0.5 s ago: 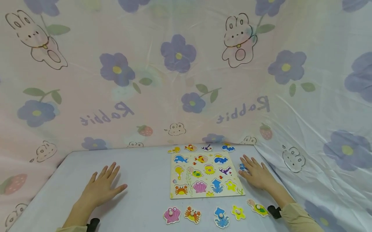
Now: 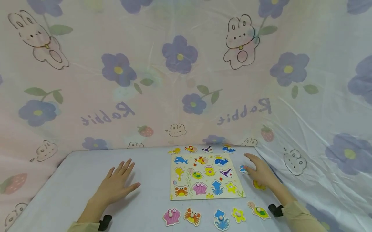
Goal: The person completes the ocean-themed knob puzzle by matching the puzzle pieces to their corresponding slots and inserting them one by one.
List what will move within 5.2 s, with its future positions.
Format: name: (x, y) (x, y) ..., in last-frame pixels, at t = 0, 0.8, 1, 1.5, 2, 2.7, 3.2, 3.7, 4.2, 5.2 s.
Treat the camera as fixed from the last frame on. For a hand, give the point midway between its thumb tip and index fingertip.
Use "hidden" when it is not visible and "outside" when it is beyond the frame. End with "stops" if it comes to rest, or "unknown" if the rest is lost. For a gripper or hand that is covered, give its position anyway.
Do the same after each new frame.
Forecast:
light blue shark puzzle piece: (244, 169) (245, 169) (244, 169) (244, 169) (243, 168) (217, 159) (202, 158) (189, 157) (181, 159) (180, 160)
left hand: (138, 174) (172, 178) (175, 182) (176, 185) (177, 186) unknown
right hand: (248, 162) (249, 169) (248, 170) (248, 169) (246, 167) (220, 159) (204, 158) (191, 157) (183, 158) (180, 159)

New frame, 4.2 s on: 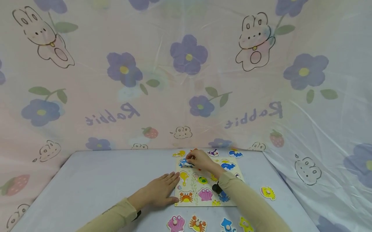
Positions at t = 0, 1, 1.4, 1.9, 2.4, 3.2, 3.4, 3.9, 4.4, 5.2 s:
right hand: (188, 161) (185, 163) (185, 163) (188, 161) (200, 155) (204, 151) (202, 151) (197, 151) stops

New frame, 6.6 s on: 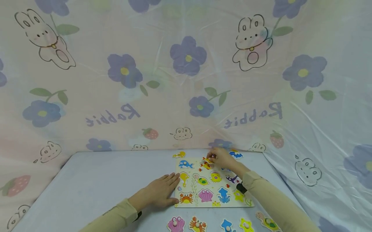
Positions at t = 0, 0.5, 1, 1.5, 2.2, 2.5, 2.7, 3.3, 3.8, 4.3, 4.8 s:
right hand: (210, 160) (208, 166) (207, 166) (207, 165) (217, 156) (224, 154) (230, 152) (237, 152) stops

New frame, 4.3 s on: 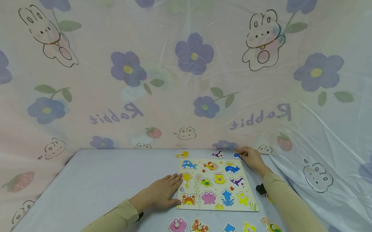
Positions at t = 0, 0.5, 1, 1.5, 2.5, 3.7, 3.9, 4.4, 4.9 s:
dark blue whale puzzle piece: (239, 155) (241, 155) (241, 156) (237, 163) (231, 168) stops
right hand: (243, 156) (245, 154) (245, 156) (240, 163) (233, 167) (233, 169) (233, 169) (233, 168) (216, 160)

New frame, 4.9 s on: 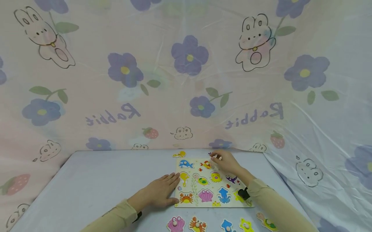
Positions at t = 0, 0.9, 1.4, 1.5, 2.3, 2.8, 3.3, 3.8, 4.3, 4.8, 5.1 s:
yellow seahorse puzzle piece: (180, 154) (180, 154) (179, 155) (179, 155) (179, 156) (182, 167) (184, 179) stops
right hand: (213, 159) (183, 154) (180, 154) (180, 154) (180, 154) (184, 164) (185, 177) (184, 180) (183, 180) (196, 170) (212, 168)

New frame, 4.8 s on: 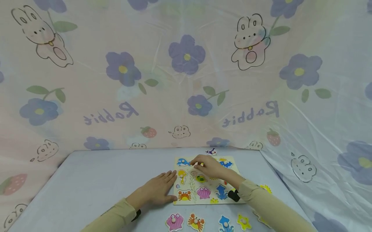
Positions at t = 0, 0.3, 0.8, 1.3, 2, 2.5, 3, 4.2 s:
green turtle puzzle piece: (267, 219) (267, 219) (267, 219) (267, 219) (264, 218) (259, 211) (244, 198) (211, 179)
right hand: (193, 167) (210, 166) (238, 181) (258, 211) (265, 221) (260, 212) (245, 199) (211, 178)

